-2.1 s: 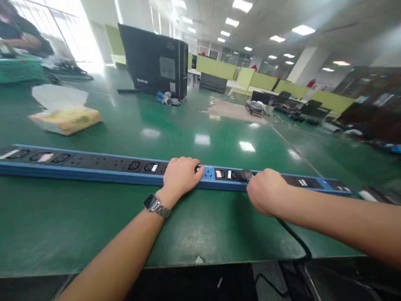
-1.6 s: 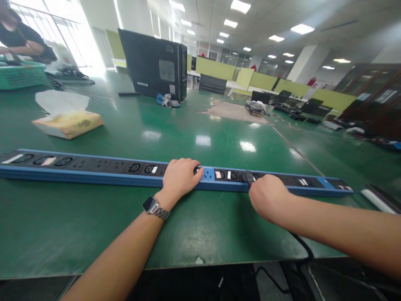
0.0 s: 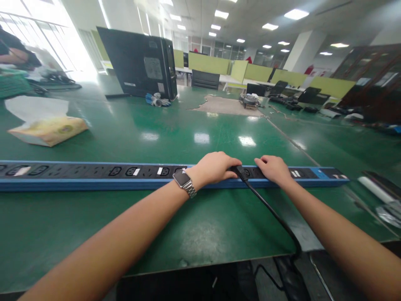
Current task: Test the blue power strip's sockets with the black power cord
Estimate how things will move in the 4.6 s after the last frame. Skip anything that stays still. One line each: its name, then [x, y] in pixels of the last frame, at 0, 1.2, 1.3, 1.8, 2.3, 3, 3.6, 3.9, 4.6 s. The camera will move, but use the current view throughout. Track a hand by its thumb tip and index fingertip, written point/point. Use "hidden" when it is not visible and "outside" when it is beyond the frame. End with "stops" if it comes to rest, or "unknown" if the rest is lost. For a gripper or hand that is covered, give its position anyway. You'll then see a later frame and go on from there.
black power cord with plug: [268, 207] [260, 211] [260, 211] [255, 214] [210, 231] [164, 244] [191, 233] [212, 226] [212, 230]
left hand: [237, 176]/[241, 168] [231, 174]/[241, 164] [227, 171]/[232, 167] [239, 159]/[245, 173] [198, 167]/[195, 187] [144, 163]/[138, 183] [177, 158]/[165, 185] [195, 164]/[182, 189] [200, 168]/[185, 190]

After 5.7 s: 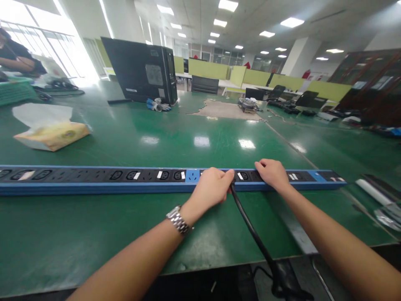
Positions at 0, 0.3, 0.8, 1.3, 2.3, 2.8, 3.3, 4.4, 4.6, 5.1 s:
black power cord with plug: [249, 226] [266, 219] [257, 219] [272, 214] [341, 215] [330, 223] [351, 219] [387, 217] [373, 226] [373, 222]
left hand: [232, 169]/[225, 195] [238, 169]/[236, 189] [216, 171]/[216, 170] [223, 186]/[218, 172] stops
right hand: [256, 163]/[259, 172] [254, 158]/[254, 166] [237, 170]/[237, 173] [228, 172]/[231, 172] [281, 162]/[285, 174] [274, 169]/[285, 172] [291, 159]/[301, 166] [317, 161]/[328, 169] [313, 165]/[323, 172] [313, 168]/[322, 174]

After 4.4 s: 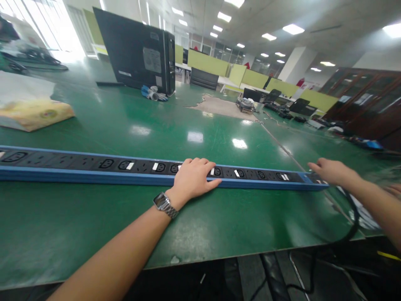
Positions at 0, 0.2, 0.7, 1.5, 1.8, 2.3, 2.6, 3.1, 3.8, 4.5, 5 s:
black power cord with plug: [356, 217] [344, 225] [344, 222] [344, 224] [341, 223] [321, 223] [311, 225] [280, 216] [276, 218] [255, 226] [254, 226]
left hand: [220, 181]/[214, 168] [219, 181]/[214, 169] [219, 181]/[214, 168] [219, 181]/[214, 168] [220, 181]/[214, 169] [219, 181]/[214, 169] [210, 181]/[206, 166] [198, 182]/[193, 166] [202, 182]/[199, 168] [237, 181]/[241, 185] [240, 185]/[241, 186]
right hand: [304, 165]/[312, 173] [300, 169]/[307, 176] [300, 172]/[307, 177] [290, 171]/[297, 177] [291, 171]/[299, 177] [267, 166]/[276, 173] [267, 167]/[277, 172] [222, 166]/[231, 172] [222, 164]/[231, 168] [211, 170]/[225, 170] [211, 169]/[224, 167]

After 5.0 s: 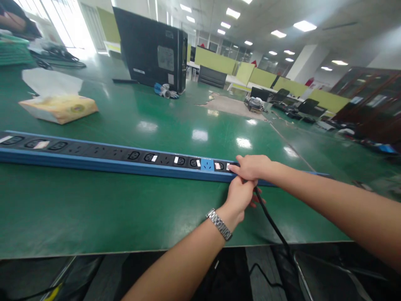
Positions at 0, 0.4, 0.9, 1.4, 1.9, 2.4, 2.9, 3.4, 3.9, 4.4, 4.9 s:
black power cord with plug: [269, 218] [254, 208] [227, 220] [191, 217] [188, 221] [188, 218] [226, 222] [225, 217] [246, 218] [263, 214] [271, 214]
left hand: [257, 180]/[257, 181] [238, 153]/[243, 166] [215, 165]/[214, 180] [167, 150]/[164, 167] [166, 158]/[158, 174] [168, 159]/[160, 175] [210, 162]/[206, 181] [213, 163]/[212, 179] [251, 164]/[249, 181] [223, 158]/[219, 160] [222, 164]/[216, 163]
right hand: [227, 164]/[237, 163] [245, 157]/[248, 166] [247, 155]/[249, 167] [249, 154]/[249, 166] [249, 154]/[250, 166] [250, 154]/[250, 165] [252, 153]/[251, 165] [252, 153]/[250, 165] [256, 151]/[252, 160] [244, 165]/[243, 168] [240, 168]/[244, 171]

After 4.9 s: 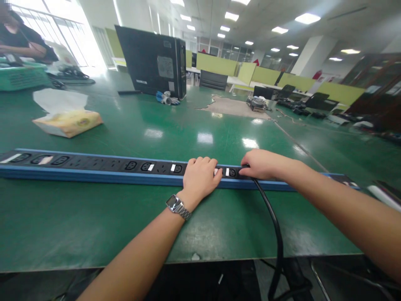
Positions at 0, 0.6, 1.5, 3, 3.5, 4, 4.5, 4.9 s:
black power cord with plug: [276, 222] [279, 217] [345, 218] [390, 234] [398, 230] [384, 232] [386, 238] [380, 234]
right hand: [240, 172]/[245, 175] [250, 152]/[251, 147] [300, 165]/[302, 164] [336, 175]/[333, 173] [351, 171]/[347, 169] [334, 175]/[331, 174] [328, 173]/[326, 172] [324, 173]/[322, 173]

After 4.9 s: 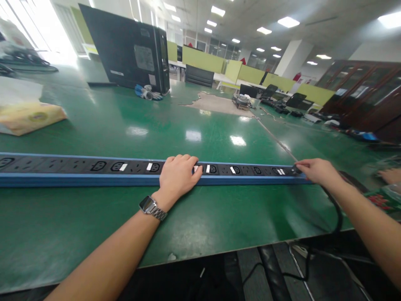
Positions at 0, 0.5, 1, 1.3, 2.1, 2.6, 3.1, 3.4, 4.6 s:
black power cord with plug: [340, 217] [317, 218] [309, 213] [271, 213] [257, 213] [247, 211] [244, 217] [200, 230] [184, 216]
left hand: [201, 166]/[198, 164] [201, 166]/[197, 164] [202, 167]/[198, 165] [201, 166]/[197, 164] [201, 167]/[198, 165] [218, 177]/[216, 184] [230, 156]/[237, 180] [184, 166]/[185, 188] [146, 143]/[151, 171]
right hand: [298, 166]/[297, 167] [276, 164]/[273, 165] [278, 159]/[277, 160] [238, 162]/[237, 164] [226, 161]/[227, 164] [233, 152]/[237, 161] unknown

